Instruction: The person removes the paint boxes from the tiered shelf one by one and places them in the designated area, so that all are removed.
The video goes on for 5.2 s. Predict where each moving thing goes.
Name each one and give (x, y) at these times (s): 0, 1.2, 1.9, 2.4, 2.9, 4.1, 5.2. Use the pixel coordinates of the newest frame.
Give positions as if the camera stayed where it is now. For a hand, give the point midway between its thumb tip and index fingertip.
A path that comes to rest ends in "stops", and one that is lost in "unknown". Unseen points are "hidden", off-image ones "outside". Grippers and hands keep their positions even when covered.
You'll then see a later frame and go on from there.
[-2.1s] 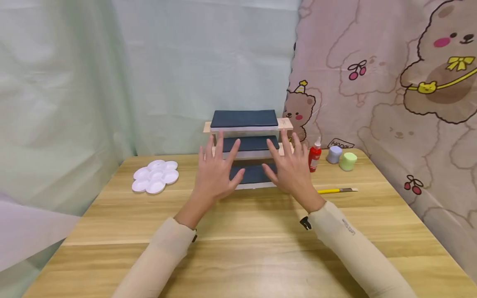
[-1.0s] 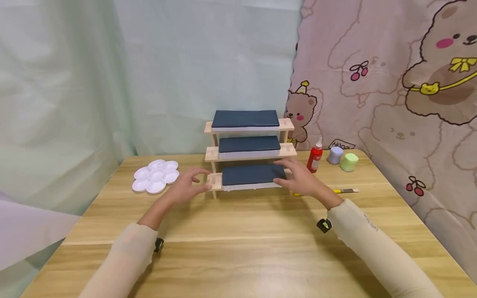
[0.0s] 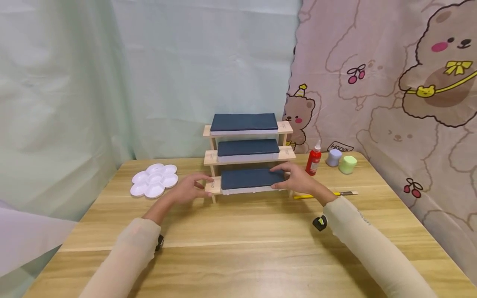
paint box with dark blue lid: (253, 180) (253, 180) (253, 179) (256, 180) (264, 184) (305, 197) (336, 204)
right hand: (264, 180) (265, 180) (265, 179) (267, 178) (278, 182) (321, 196) (352, 203)

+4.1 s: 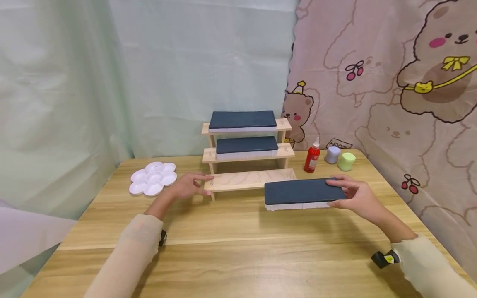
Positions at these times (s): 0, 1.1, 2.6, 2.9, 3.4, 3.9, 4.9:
paint box with dark blue lid: (304, 194) (330, 196) (332, 202) (330, 202) (330, 202) (325, 202) (325, 202)
right hand: (319, 193) (351, 200) (353, 207) (353, 208) (352, 207) (350, 194) (311, 179)

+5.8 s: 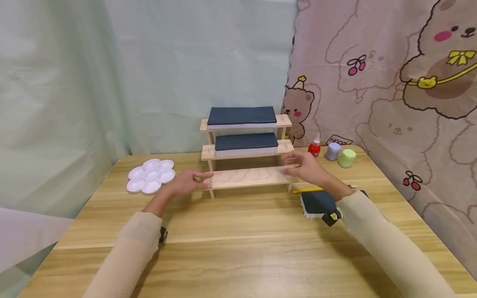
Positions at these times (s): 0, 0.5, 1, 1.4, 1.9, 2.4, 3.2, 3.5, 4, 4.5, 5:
paint box with dark blue lid: (247, 143) (247, 143) (247, 143) (247, 143) (246, 144) (246, 144) (248, 144) (250, 146) (258, 152) (270, 163) (280, 173)
right hand: (274, 166) (266, 151) (262, 146) (259, 143) (259, 144) (257, 144) (259, 143) (262, 144) (271, 152) (285, 163) (294, 171)

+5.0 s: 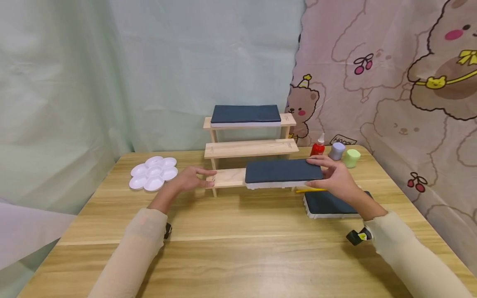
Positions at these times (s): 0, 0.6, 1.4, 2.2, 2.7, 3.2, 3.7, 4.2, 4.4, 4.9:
paint box with dark blue lid: (284, 173) (288, 186) (284, 198) (278, 202) (272, 204) stops
right hand: (298, 171) (301, 184) (297, 193) (290, 198) (284, 201) (283, 204) (285, 202) (286, 181) (283, 170) (273, 138)

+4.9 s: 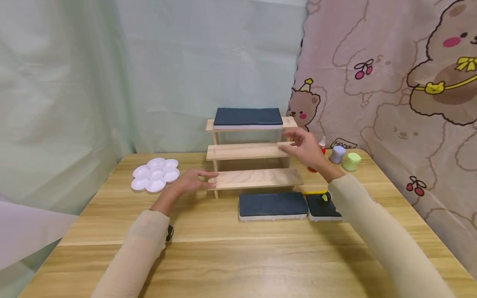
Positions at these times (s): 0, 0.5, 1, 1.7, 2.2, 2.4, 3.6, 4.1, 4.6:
wide paint box with dark blue lid: (248, 118) (248, 118) (249, 118) (250, 120) (250, 120) (250, 121) (252, 126) (253, 138) (256, 156)
right hand: (275, 140) (267, 119) (262, 117) (265, 121) (264, 123) (265, 124) (269, 128) (273, 140) (278, 159)

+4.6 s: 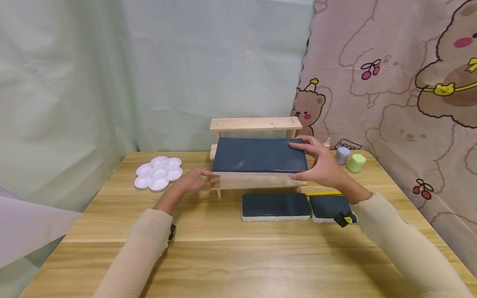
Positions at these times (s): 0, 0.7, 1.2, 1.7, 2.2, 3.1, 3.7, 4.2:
wide paint box with dark blue lid: (260, 156) (270, 197) (276, 217) (278, 231) (279, 237) stops
right hand: (282, 160) (291, 198) (297, 215) (297, 228) (299, 235) (298, 246) (299, 244) (298, 217)

